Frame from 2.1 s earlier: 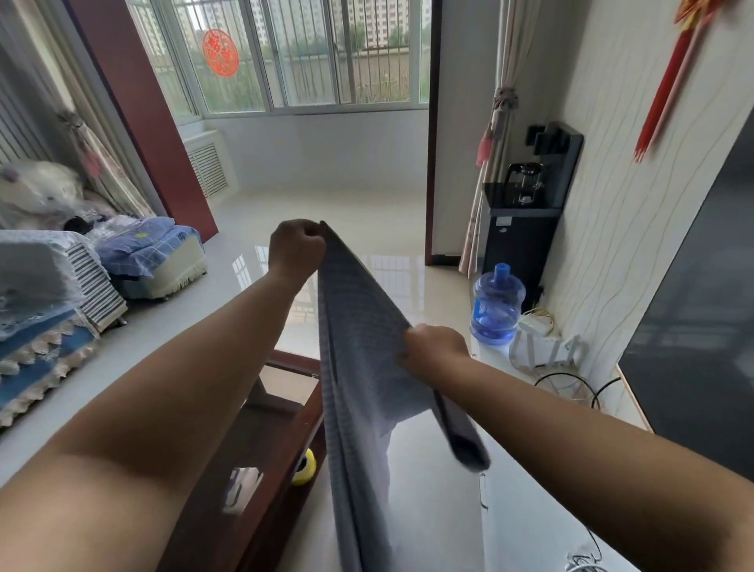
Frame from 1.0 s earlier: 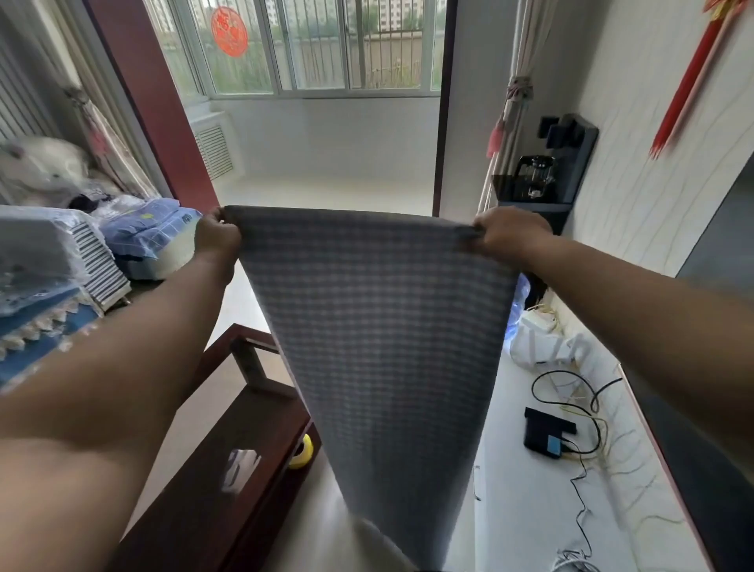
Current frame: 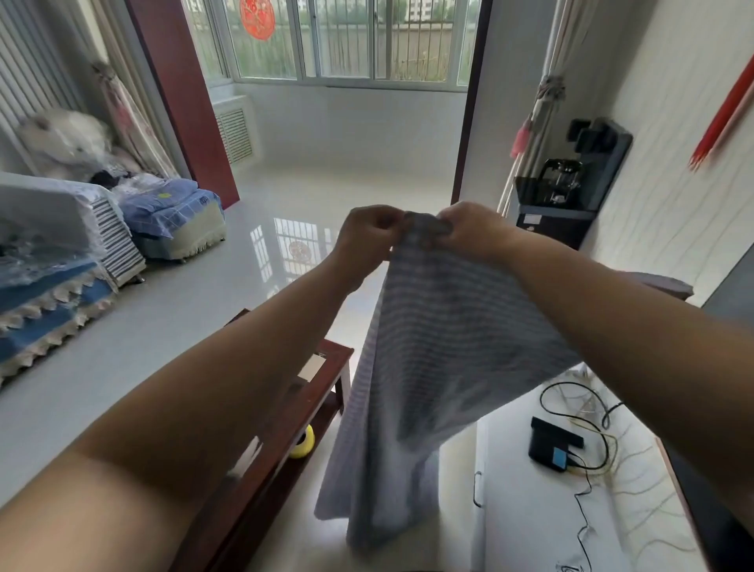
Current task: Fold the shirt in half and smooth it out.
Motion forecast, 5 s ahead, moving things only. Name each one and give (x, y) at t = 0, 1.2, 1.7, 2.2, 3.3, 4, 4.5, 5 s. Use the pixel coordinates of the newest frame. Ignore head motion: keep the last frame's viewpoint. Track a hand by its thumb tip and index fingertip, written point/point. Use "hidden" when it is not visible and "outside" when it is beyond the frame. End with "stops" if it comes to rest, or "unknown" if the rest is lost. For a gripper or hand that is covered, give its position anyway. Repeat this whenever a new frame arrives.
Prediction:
gray checked shirt: (430, 360) (388, 336) (372, 322) (399, 326) (427, 338) (340, 403) (362, 453) (352, 448)
left hand: (416, 223)/(415, 228) (351, 326)/(340, 301) unknown
right hand: (422, 240)/(433, 244) (413, 167)/(415, 182) (388, 121)/(384, 124) (487, 84)/(482, 83) (554, 236)/(552, 236) (351, 302)/(353, 278) (351, 325)/(356, 318) (347, 382)/(349, 398)

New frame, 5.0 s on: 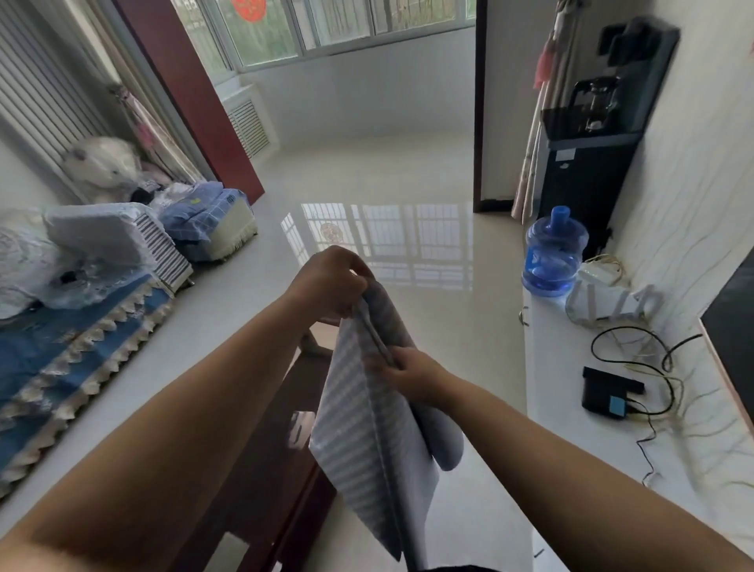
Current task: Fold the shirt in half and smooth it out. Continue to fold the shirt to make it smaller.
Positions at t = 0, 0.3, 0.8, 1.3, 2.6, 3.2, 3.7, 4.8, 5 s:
gray checked shirt: (377, 419) (379, 413) (391, 377) (399, 321) (431, 362) (418, 340) (399, 344) (427, 378) (414, 403)
left hand: (355, 282)/(374, 279) (336, 262)/(353, 262) (340, 226)/(359, 224) (362, 212)/(382, 209) (374, 243)/(403, 249) (372, 211)/(396, 210) (378, 223)/(402, 217) (387, 262)/(406, 264) (379, 273)/(397, 272)
right hand: (365, 357)/(372, 371) (394, 427)/(402, 419) (425, 440)/(429, 409) (403, 368)/(400, 317) (535, 365)/(542, 377) (424, 380)/(433, 341) (405, 332)/(413, 326) (404, 271)/(417, 281) (395, 282)/(400, 276)

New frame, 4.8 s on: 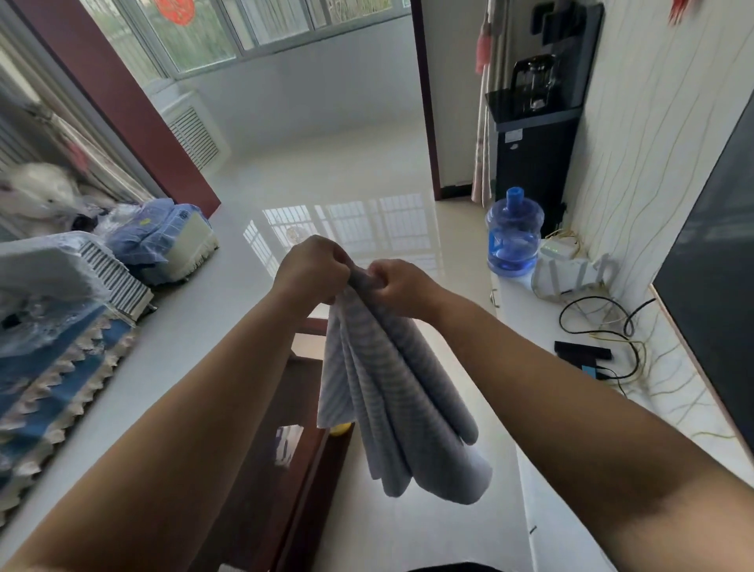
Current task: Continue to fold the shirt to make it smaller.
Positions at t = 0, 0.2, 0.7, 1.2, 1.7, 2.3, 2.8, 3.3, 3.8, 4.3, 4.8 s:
gray checked shirt: (391, 389) (381, 418) (358, 439) (381, 386) (382, 409) (343, 366) (347, 356) (353, 370) (364, 385) (361, 381) (364, 404)
left hand: (335, 274)/(356, 273) (328, 286)/(348, 282) (320, 300)/(341, 288) (331, 280)/(332, 271) (337, 259)/(347, 274) (306, 229)/(311, 256) (297, 212)/(304, 240) (327, 220)/(326, 245) (341, 250)/(347, 261) (321, 236)/(326, 251) (325, 278)/(323, 294)
right hand: (354, 281)/(369, 290) (346, 294)/(351, 286) (334, 324)/(353, 310) (362, 285)/(360, 285) (364, 293)/(373, 313) (363, 331)/(365, 330) (371, 370)/(374, 363) (371, 351)/(373, 303) (391, 311)/(403, 309) (397, 376)/(404, 326) (380, 376)/(377, 361)

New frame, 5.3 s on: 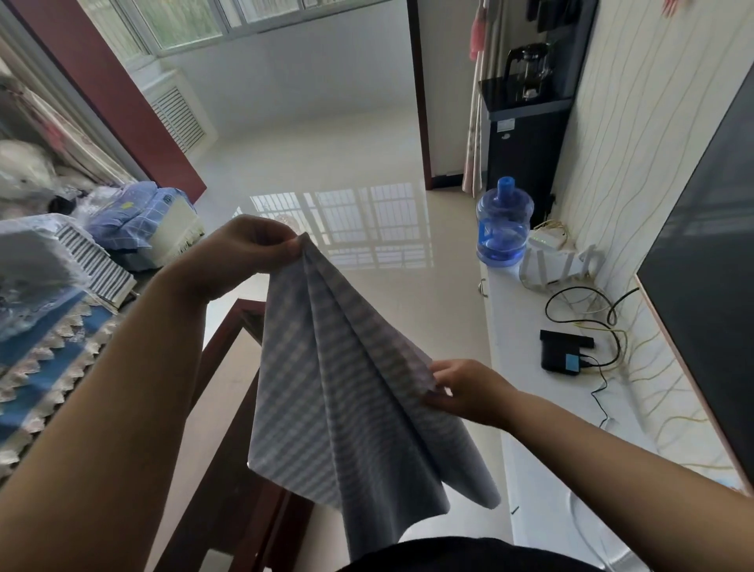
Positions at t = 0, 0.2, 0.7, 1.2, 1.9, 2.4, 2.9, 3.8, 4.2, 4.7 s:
gray checked shirt: (353, 395) (349, 389) (338, 365) (341, 394) (330, 367) (317, 349) (322, 358) (283, 396) (281, 410) (272, 356)
left hand: (307, 244)/(310, 261) (313, 238)/(322, 252) (322, 243)/(328, 258) (304, 256)/(314, 270) (248, 220)/(256, 233) (266, 188)/(267, 196) (290, 202)/(293, 226) (218, 255)/(234, 275) (221, 265)/(232, 280) (179, 213)/(204, 235)
right hand: (412, 391)/(432, 398) (393, 385)/(394, 378) (367, 345)/(376, 300) (401, 393)/(404, 370) (418, 426)/(433, 418) (376, 439)/(386, 433) (339, 413)/(365, 391) (372, 386)/(379, 381) (351, 435)/(349, 442) (333, 370)/(326, 362)

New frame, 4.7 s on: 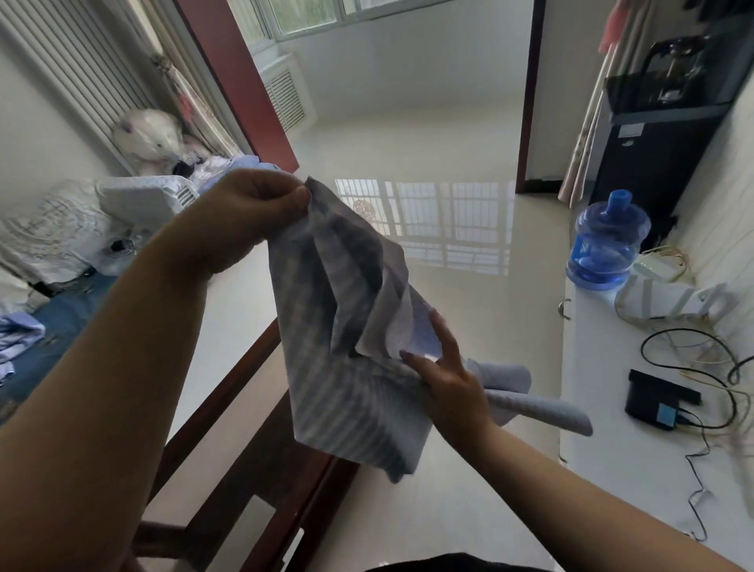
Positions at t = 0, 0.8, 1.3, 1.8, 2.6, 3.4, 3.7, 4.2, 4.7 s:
gray checked shirt: (359, 342) (354, 403) (426, 423) (411, 457) (358, 451) (358, 438) (371, 424) (389, 399) (366, 434)
left hand: (312, 193)/(325, 216) (235, 237)/(247, 253) (418, 387)/(410, 363) (410, 397)/(399, 396) (339, 404)/(336, 404) (350, 402)/(329, 406) (368, 408)/(359, 401) (376, 376)/(367, 385) (360, 409)/(348, 413)
right hand: (408, 366)/(401, 356) (420, 378)/(417, 378) (417, 380)/(420, 371) (438, 400)/(454, 393) (348, 425)/(361, 413) (398, 382)/(404, 367) (375, 378)/(379, 373) (431, 325)/(434, 322) (401, 332)/(397, 330)

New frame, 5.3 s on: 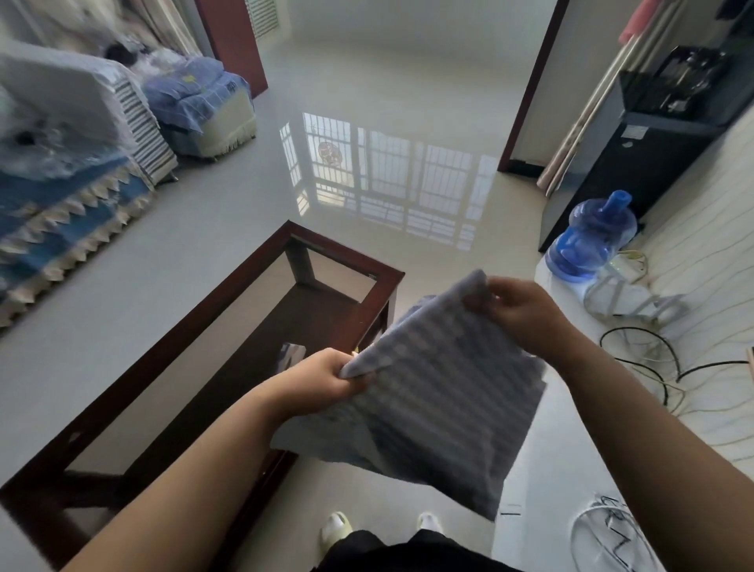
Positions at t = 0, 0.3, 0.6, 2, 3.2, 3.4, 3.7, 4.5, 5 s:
gray checked shirt: (430, 395) (433, 379) (422, 387) (383, 401) (358, 353) (361, 334) (370, 348) (403, 382) (409, 384)
left hand: (376, 377)/(353, 398) (379, 368)/(371, 387) (383, 381)/(374, 393) (354, 375)/(370, 383) (332, 276)/(356, 258) (334, 267)/(350, 251) (346, 266)/(360, 256) (410, 309)/(410, 306) (400, 265)/(422, 292)
right hand: (467, 296)/(461, 301) (473, 315)/(482, 278) (457, 329)/(459, 284) (411, 333)/(408, 340) (351, 426)/(375, 318) unknown

